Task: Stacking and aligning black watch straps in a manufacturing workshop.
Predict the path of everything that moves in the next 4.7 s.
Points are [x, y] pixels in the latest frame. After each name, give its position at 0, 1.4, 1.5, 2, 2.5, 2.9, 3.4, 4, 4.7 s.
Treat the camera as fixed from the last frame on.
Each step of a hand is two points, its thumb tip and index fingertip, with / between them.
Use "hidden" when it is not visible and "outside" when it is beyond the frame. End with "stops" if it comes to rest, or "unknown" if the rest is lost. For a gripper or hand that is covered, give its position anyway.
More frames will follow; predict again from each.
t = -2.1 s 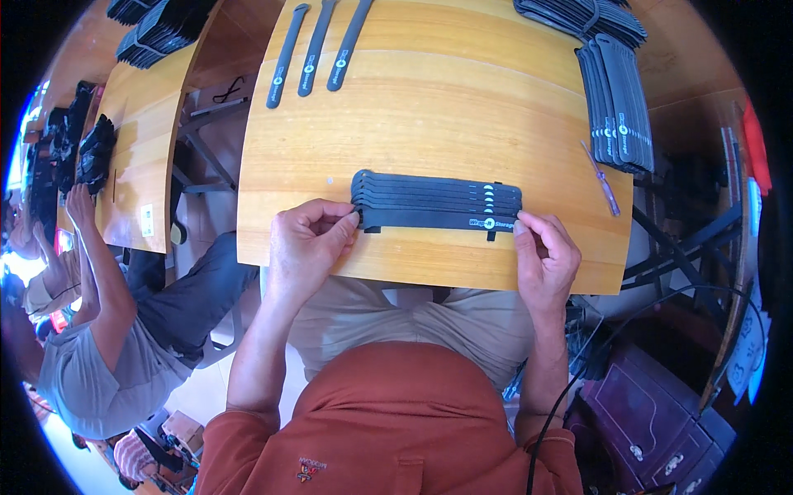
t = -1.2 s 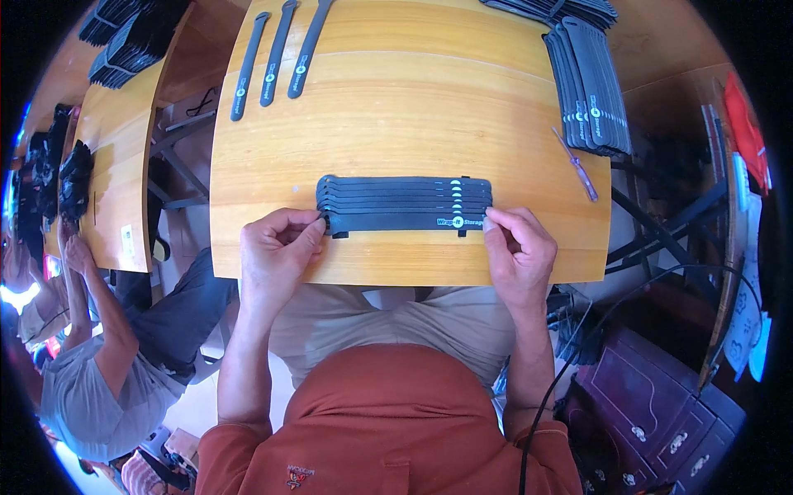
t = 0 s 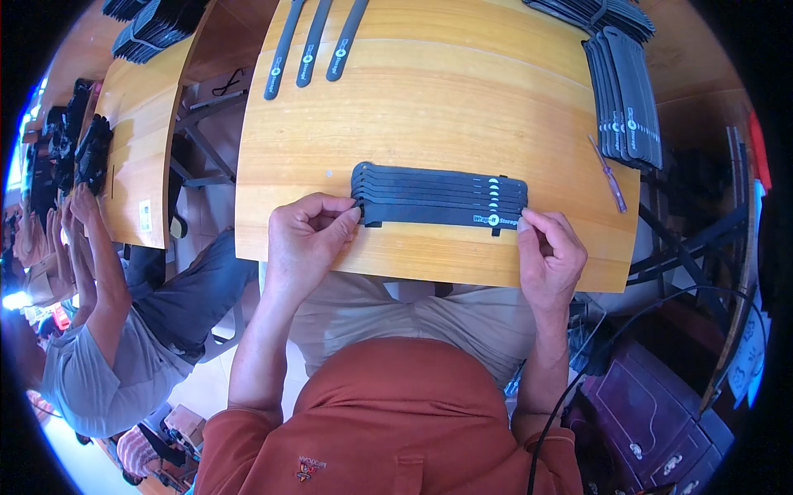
left hand: [355, 211]/[354, 209] [353, 209]/[352, 209] [353, 209]/[352, 209] [353, 208]/[352, 208] [356, 207]/[356, 206] [355, 205]/[355, 207] [356, 206]/[353, 203] [403, 264]/[393, 200] [374, 262]/[367, 202]
right hand: [523, 223]/[525, 214] [522, 224]/[522, 217] [522, 224]/[522, 217] [521, 224]/[520, 216] [524, 224]/[524, 215] [523, 226]/[522, 214] [437, 233]/[443, 204] [442, 239]/[448, 206] [440, 177]/[446, 155]

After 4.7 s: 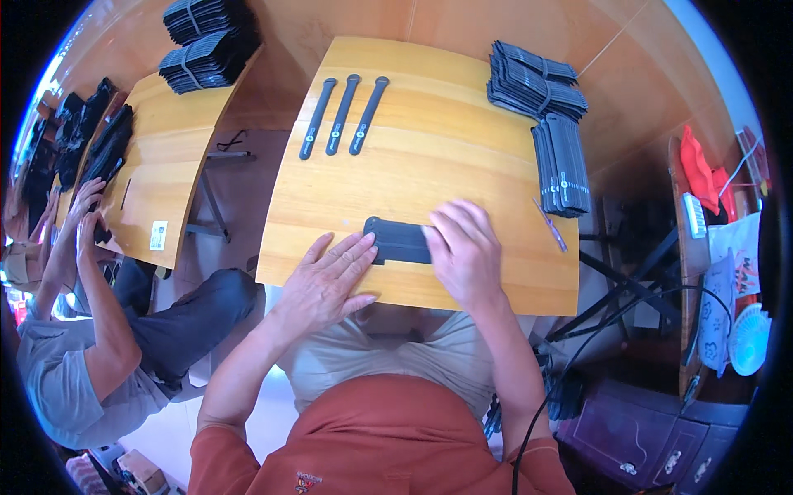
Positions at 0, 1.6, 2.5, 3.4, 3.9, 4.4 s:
black strap with logo: [368, 114] [420, 291] [423, 269] [428, 262] stops
left hand: [373, 298]/[371, 250] [360, 305]/[369, 271] [358, 265]/[363, 261] [361, 256]/[361, 256] stops
right hand: [429, 231]/[433, 215] [483, 289]/[492, 281] [483, 279]/[483, 270] [490, 270]/[489, 264] stops

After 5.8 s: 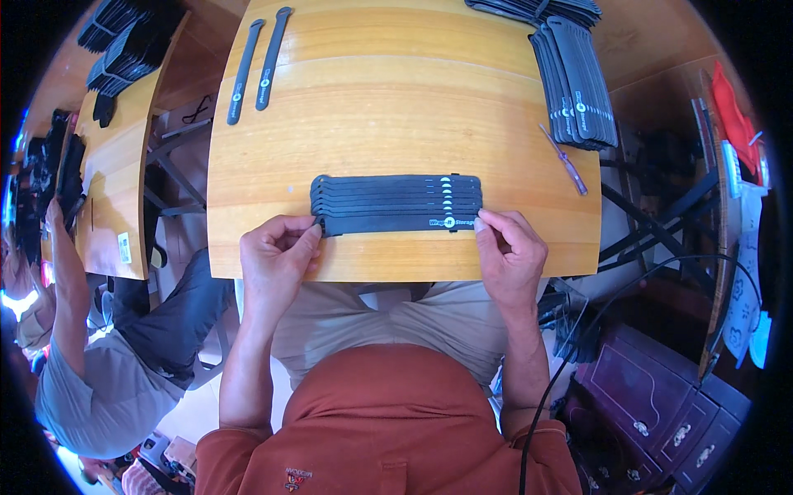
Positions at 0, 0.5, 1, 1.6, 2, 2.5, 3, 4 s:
left hand: [316, 226]/[316, 225] [316, 228]/[316, 226] [316, 226]/[317, 226] [318, 226]/[319, 227] [318, 223]/[319, 226] [320, 226]/[314, 228] [320, 238]/[322, 216] [310, 231]/[299, 183]
right hand: [481, 223]/[482, 214] [481, 224]/[480, 215] [480, 225]/[481, 216] [481, 221]/[482, 214] [482, 220]/[483, 212] [483, 220]/[482, 213] [481, 219]/[482, 212] [449, 252]/[452, 217]

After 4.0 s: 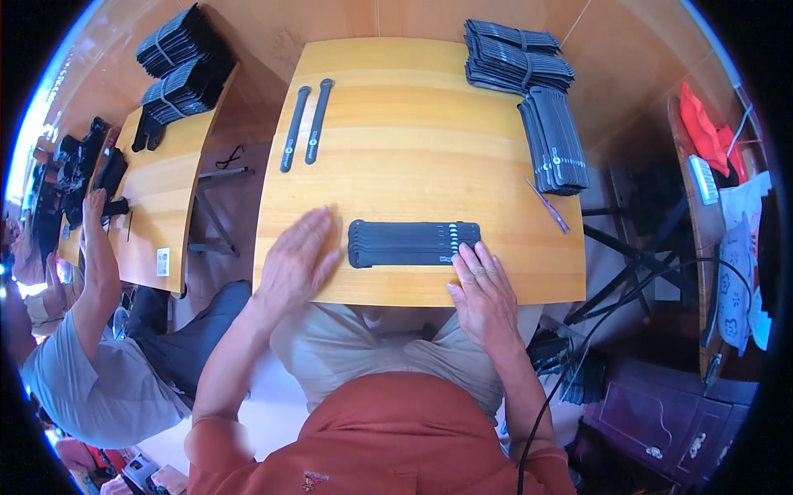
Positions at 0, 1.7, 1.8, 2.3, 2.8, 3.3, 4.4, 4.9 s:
black strap with logo: [317, 120] [374, 213] [374, 216] [396, 263] [408, 275] [411, 266] stops
left hand: [343, 265]/[336, 225] [377, 208]/[401, 210] [374, 209]/[397, 210] [341, 247]/[352, 245] [347, 277]/[349, 270] [345, 267]/[348, 263] stops
right hand: [455, 287]/[458, 257] [421, 253]/[418, 244] [422, 261]/[421, 252] [465, 282]/[471, 274] [474, 280]/[475, 277] [479, 268]/[479, 262] [482, 261]/[483, 254] [479, 262]/[481, 255]

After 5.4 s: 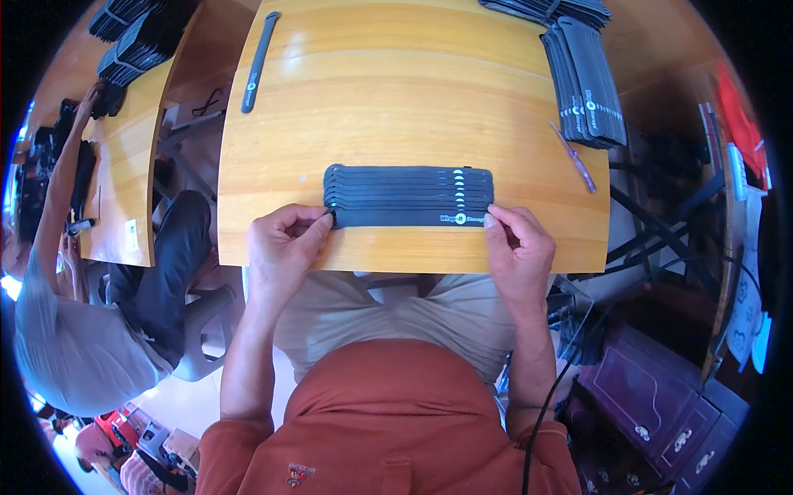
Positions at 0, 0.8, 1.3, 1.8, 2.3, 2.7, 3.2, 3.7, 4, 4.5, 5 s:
right hand: [490, 219]/[490, 210] [491, 218]/[492, 211] [490, 219]/[491, 211] [490, 220]/[489, 211] [489, 221]/[490, 213] [489, 221]/[490, 213] [488, 227]/[490, 214] [461, 253]/[461, 240] [457, 248]/[459, 233] [429, 245]/[439, 219] [431, 241]/[439, 218]

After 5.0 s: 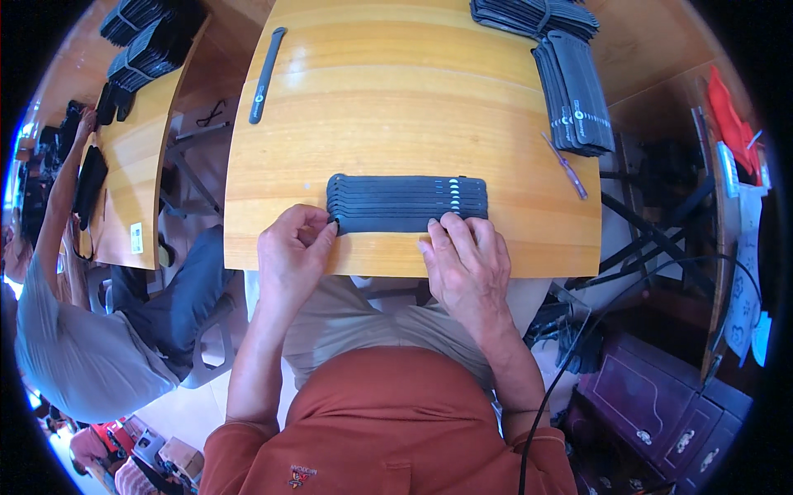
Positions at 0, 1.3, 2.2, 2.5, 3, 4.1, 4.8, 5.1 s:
black strap with logo: [265, 74] [265, 74] [286, 153] [286, 169] [264, 272] [406, 245] [411, 231] [410, 228]
left hand: [331, 227]/[325, 222] [340, 275]/[333, 220] [299, 250]/[291, 219] [275, 295]/[273, 280] [288, 285]/[309, 278] [322, 235]/[325, 229] [331, 230]/[330, 229] [328, 229]/[328, 230]
right hand: [429, 248]/[436, 225] [443, 258]/[454, 212] [385, 283]/[393, 255] [301, 267]/[291, 236] [328, 333]/[319, 322] [483, 260]/[482, 250] [489, 240]/[489, 232] [487, 236]/[488, 229]

